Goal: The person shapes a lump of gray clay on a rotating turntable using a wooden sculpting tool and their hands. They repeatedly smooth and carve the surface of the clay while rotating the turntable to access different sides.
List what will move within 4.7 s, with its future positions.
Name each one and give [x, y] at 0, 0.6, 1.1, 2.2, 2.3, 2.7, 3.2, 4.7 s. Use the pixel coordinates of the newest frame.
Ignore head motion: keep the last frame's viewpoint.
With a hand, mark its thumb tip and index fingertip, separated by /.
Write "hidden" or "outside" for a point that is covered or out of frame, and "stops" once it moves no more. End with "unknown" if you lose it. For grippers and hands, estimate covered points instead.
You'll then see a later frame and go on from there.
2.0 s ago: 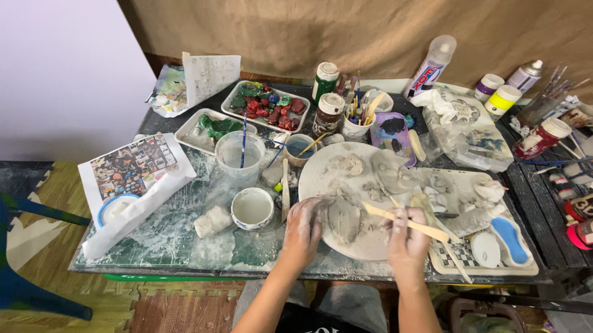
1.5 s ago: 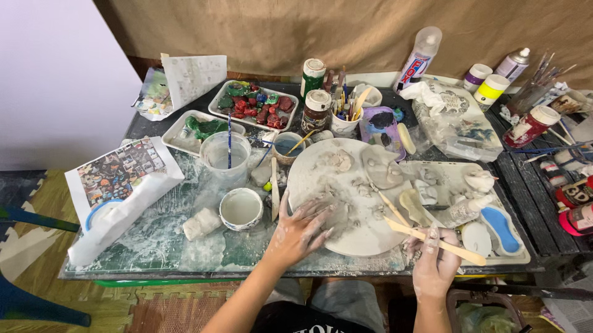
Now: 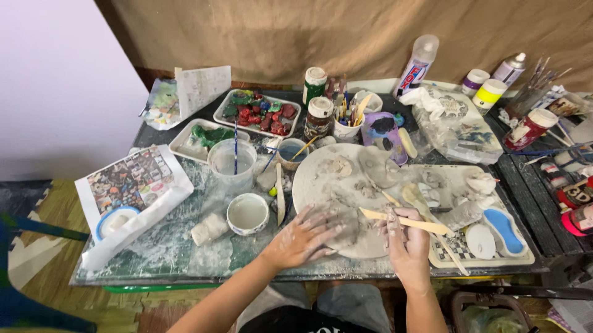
flat wooden sculpting tool: [405, 221] [393, 220] [427, 217] [420, 228] [429, 229] [383, 226] [355, 212] [356, 219]
left hand: [332, 255]/[344, 227] [332, 255]/[341, 220] [326, 254]/[335, 218] [313, 204]/[299, 181] [312, 204]/[298, 181] [313, 210]/[304, 187] stops
right hand: [389, 221]/[390, 216] [382, 222]/[381, 215] [415, 214]/[412, 214] [409, 230]/[403, 226] [417, 225]/[413, 222] [369, 225]/[366, 223] [346, 211]/[348, 209] [348, 217]/[347, 215]

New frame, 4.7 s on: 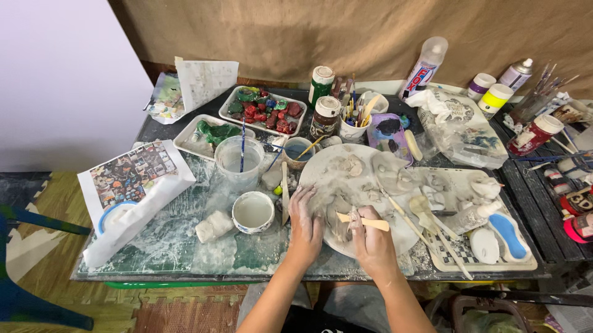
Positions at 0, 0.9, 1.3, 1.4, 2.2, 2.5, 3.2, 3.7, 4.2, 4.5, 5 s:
flat wooden sculpting tool: [363, 221] [357, 246] [359, 249] [360, 249] [374, 223] [369, 224] [376, 224] [382, 251] [360, 217] [355, 217] [363, 249]
right hand: [355, 219]/[354, 216] [350, 239]/[353, 238] [352, 241]/[354, 242] [351, 242]/[354, 243] [366, 221]/[365, 219] [361, 220]/[364, 217] [370, 220]/[368, 218] [375, 245]/[374, 246] [351, 215]/[352, 211] [347, 215]/[350, 212] [354, 244]/[359, 244]

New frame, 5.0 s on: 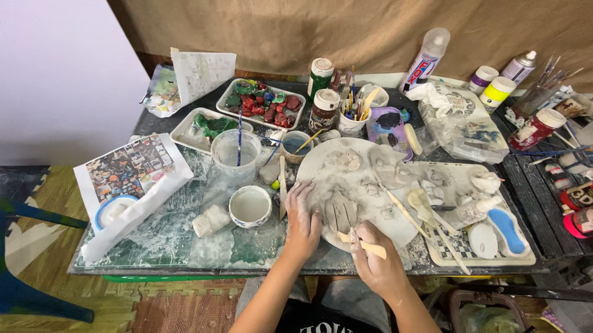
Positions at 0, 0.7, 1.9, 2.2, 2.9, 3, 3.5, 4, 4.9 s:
flat wooden sculpting tool: [361, 244] [365, 248] [364, 247] [370, 252] [381, 241] [375, 240] [371, 244] [375, 242] [391, 236]
right hand: [352, 239]/[357, 239] [358, 240]/[359, 240] [353, 233]/[361, 240] [357, 242]/[356, 242] [371, 230]/[368, 234] [366, 229]/[364, 230] [363, 233]/[364, 231] [364, 229]/[366, 235] [383, 233]/[381, 221]

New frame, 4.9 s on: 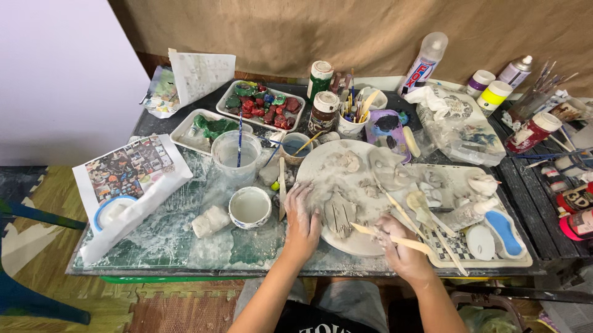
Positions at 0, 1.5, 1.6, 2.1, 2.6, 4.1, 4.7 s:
flat wooden sculpting tool: [390, 238] [370, 241] [372, 242] [370, 240] [388, 249] [377, 239] [400, 241]
left hand: [317, 210]/[311, 187] [316, 211]/[310, 187] [316, 209]/[310, 188] [316, 212]/[310, 187] [314, 212]/[309, 188] [322, 223]/[323, 201] [322, 222]/[322, 201]
right hand: [382, 234]/[379, 223] [359, 232]/[362, 231] [360, 232]/[362, 234] [361, 233]/[361, 230] [379, 238]/[375, 246] [367, 237]/[368, 231] [390, 244]/[387, 237]

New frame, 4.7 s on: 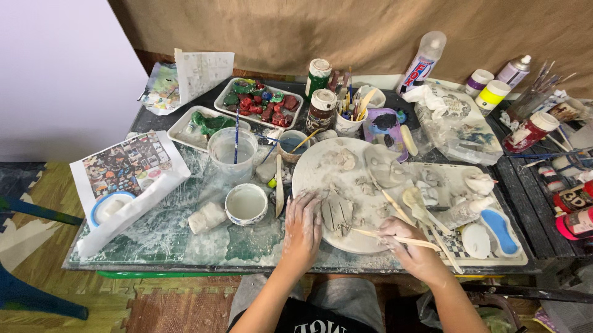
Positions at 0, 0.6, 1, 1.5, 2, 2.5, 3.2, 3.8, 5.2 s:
flat wooden sculpting tool: [396, 239] [382, 242] [386, 232] [371, 233] [394, 232] [375, 236] [381, 235] [394, 243] [394, 250]
left hand: [319, 218]/[319, 198] [316, 216]/[316, 196] [316, 215]/[315, 195] [315, 215]/[314, 194] [315, 216]/[314, 195] [315, 215]/[314, 194] [315, 215]/[314, 195] [324, 223]/[329, 204] [334, 245]/[325, 207]
right hand: [386, 241]/[383, 234] [370, 238]/[370, 234] [376, 231]/[376, 226] [361, 229]/[363, 229] [385, 234]/[384, 227] [367, 239]/[364, 230] [375, 240]/[371, 233] [379, 242]/[376, 235] [383, 247]/[385, 245]

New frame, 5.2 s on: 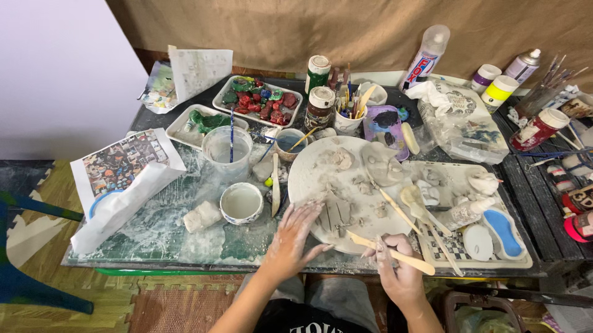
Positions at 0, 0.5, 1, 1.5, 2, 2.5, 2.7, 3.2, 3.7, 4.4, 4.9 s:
flat wooden sculpting tool: [390, 253] [380, 257] [377, 264] [377, 273] [390, 264] [379, 266] [381, 266] [380, 252] [376, 261] [392, 245] [380, 246]
left hand: [328, 247]/[319, 209] [338, 256]/[340, 228] [343, 254]/[348, 229] [339, 254]/[345, 228] [333, 249]/[338, 225] [329, 249]/[337, 225] [329, 250]/[337, 225] [327, 247]/[336, 224] [323, 249]/[339, 225] [333, 250]/[337, 223] [325, 245]/[336, 224]
right hand: [378, 250]/[381, 247] [368, 246]/[371, 250] [371, 253]/[370, 254] [369, 261]/[369, 266] [380, 257]/[384, 258] [368, 262]/[372, 259] [372, 262]/[375, 259] [365, 244]/[366, 251] [362, 258]/[364, 264] [382, 244]/[378, 242] [372, 246]/[371, 244]

